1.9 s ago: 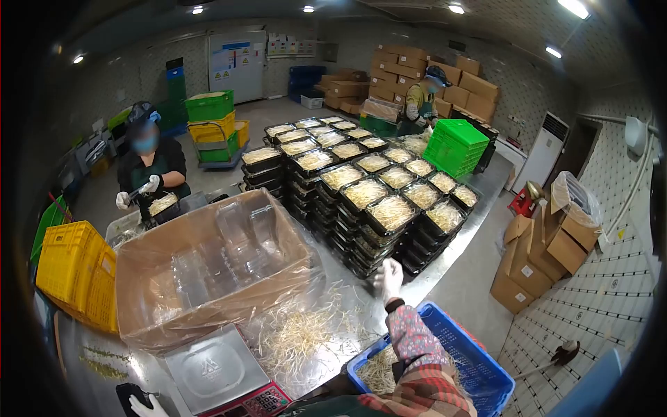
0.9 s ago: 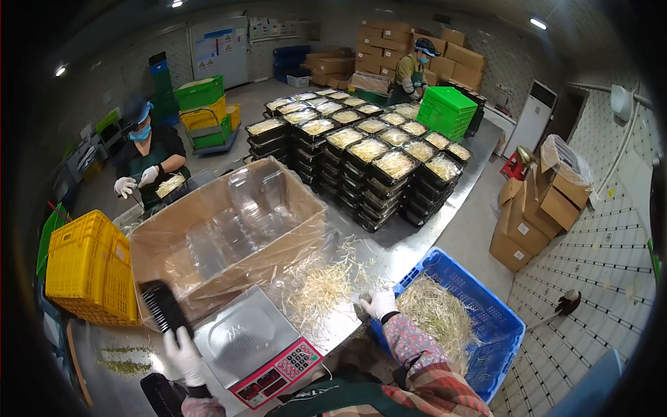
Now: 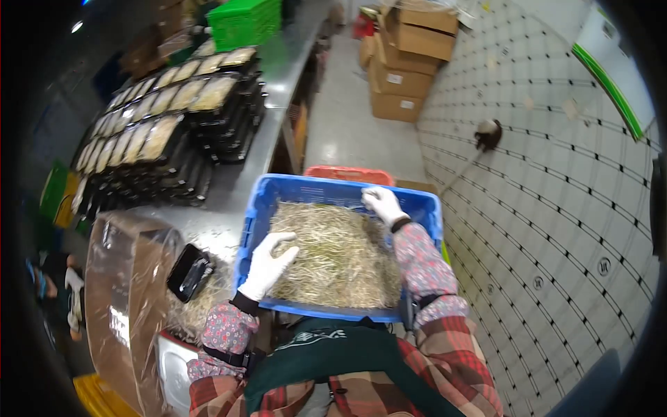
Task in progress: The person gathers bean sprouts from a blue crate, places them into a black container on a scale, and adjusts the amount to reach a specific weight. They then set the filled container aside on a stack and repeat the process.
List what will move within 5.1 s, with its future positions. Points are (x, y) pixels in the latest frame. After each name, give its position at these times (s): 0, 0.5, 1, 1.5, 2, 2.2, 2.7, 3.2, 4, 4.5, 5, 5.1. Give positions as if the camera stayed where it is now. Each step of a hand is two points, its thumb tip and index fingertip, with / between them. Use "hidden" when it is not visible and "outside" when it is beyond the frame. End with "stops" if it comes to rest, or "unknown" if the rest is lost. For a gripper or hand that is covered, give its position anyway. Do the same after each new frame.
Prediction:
left hand: (294, 255)/(290, 242) (394, 284)/(396, 273) (386, 306)/(387, 289) (370, 299)/(367, 287) (368, 275)/(364, 266) (369, 267)/(364, 264) (363, 291)/(364, 273) (364, 287)/(357, 252) (387, 277)/(387, 268) (380, 291)/(374, 285) (372, 289)/(365, 280) (373, 287)/(366, 276)
right hand: (364, 199)/(363, 194) (373, 189)/(371, 186) (376, 208)/(373, 207) (367, 214)/(364, 211) (363, 235)/(362, 234) (356, 243)/(355, 241) (347, 188)/(346, 188) (380, 137)/(375, 132) (314, 228)/(312, 227) (328, 233)/(327, 233) (339, 229)/(337, 229) (338, 230)/(337, 230)

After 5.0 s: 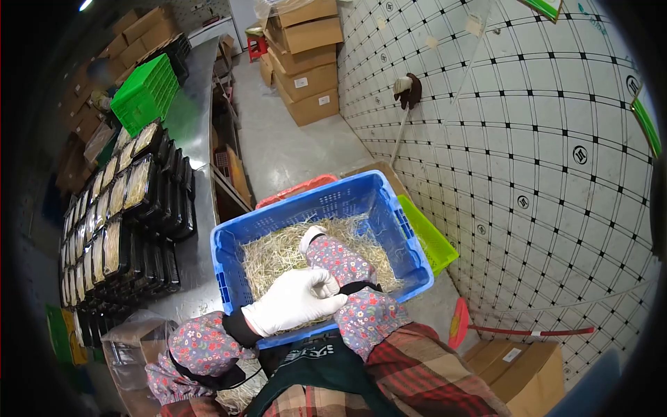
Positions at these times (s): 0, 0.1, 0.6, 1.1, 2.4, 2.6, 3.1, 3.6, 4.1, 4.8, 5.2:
left hand: (341, 302)/(331, 296) (341, 299)/(332, 291) (349, 300)/(348, 293) (345, 274)/(342, 270) (348, 283)/(364, 278) (350, 282)/(361, 281) (354, 328)/(362, 310) (265, 311)/(262, 301) (285, 298)/(284, 291) (351, 284)/(349, 292) (349, 284)/(350, 294)
right hand: (302, 251)/(302, 251) (303, 252)/(302, 253) (304, 261)/(303, 261) (303, 261)/(303, 261) (347, 120)/(345, 119) (323, 134)/(322, 133) (351, 149)/(345, 143) (359, 262)/(358, 248) (349, 258)/(348, 238) (354, 248)/(363, 255) (354, 257)/(368, 267)

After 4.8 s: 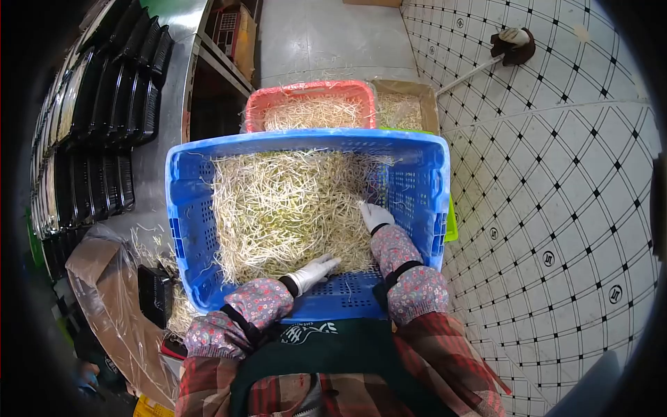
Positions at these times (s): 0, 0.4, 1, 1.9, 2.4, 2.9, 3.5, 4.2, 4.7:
bunch of bean sprouts: (350, 235) (349, 238) (353, 242) (364, 213) (352, 218) (352, 218) (352, 218) (358, 197) (319, 234)
left hand: (339, 260)/(333, 256) (337, 257)/(333, 259) (334, 236)/(342, 247) (341, 218)/(351, 210) (196, 173)/(210, 167) (213, 174)/(220, 170) (240, 202)/(238, 191) (208, 284)/(215, 273) (216, 244)/(234, 235)
right hand: (360, 203)/(366, 210) (354, 211)/(365, 222) (353, 229)/(351, 223) (352, 252)/(380, 227) (307, 262)/(320, 260) (212, 336)/(185, 283) (231, 329)/(205, 272) (350, 200)/(386, 186) (309, 229)/(333, 182)

